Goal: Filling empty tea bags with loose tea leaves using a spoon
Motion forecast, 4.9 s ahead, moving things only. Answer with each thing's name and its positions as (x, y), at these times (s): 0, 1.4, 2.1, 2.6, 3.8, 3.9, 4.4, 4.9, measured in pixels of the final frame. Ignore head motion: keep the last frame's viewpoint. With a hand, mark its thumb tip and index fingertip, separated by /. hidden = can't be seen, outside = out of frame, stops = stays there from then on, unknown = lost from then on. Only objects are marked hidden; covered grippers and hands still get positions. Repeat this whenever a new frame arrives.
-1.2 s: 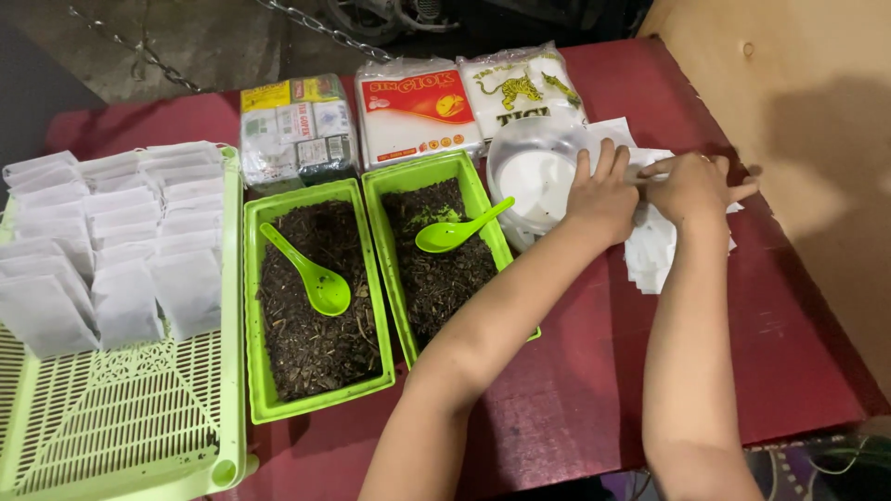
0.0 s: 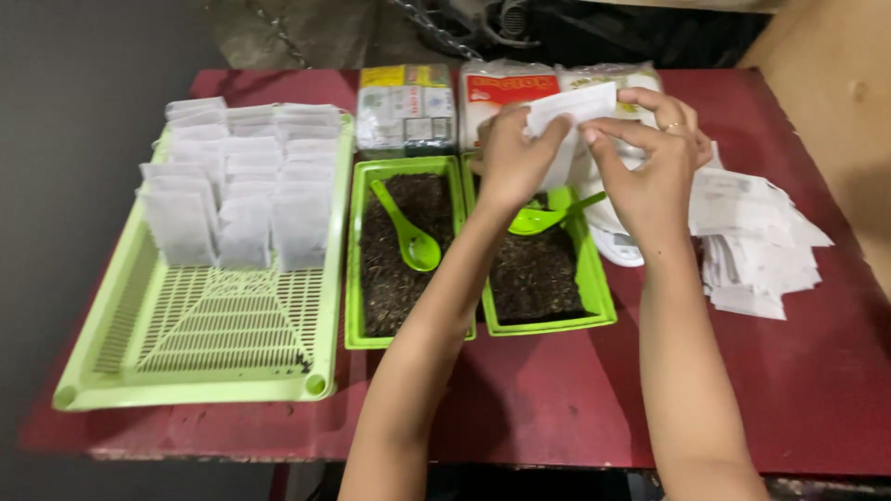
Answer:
white empty tea bag: (568, 125) (488, 203) (461, 198) (470, 196) (463, 184) (471, 185) (466, 184) (472, 195)
left hand: (565, 116)/(553, 131) (479, 182)/(470, 179) (459, 176)/(455, 178) (443, 176)/(436, 177) (431, 176)/(423, 168) (477, 218)/(445, 151) (470, 202)/(465, 182) (471, 206)/(464, 195)
right hand: (589, 130)/(585, 124) (483, 176)/(502, 175) (480, 181)/(470, 165) (510, 154)/(509, 151) (493, 165)/(494, 152) (498, 164)/(495, 153) (485, 172)/(489, 164) (488, 179)/(484, 169)

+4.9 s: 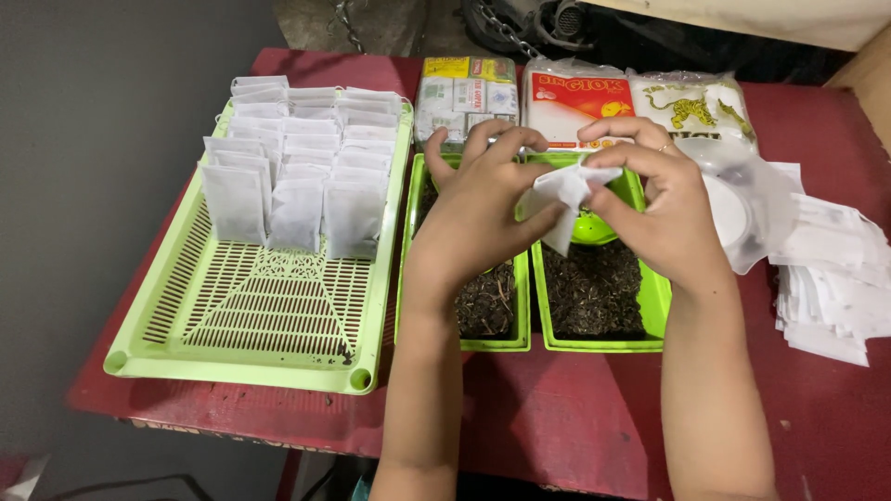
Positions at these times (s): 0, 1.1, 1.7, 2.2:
white empty tea bag: (564, 200) (580, 187) (538, 186) (541, 193)
green plastic spoon: (597, 231) (597, 231) (597, 231) (614, 210)
left hand: (562, 212)/(553, 200) (564, 230)/(569, 190) (504, 220)/(498, 204) (502, 229)/(500, 212)
right hand: (584, 185)/(583, 173) (614, 185)/(615, 153) (653, 212)/(659, 200) (650, 201)/(662, 192)

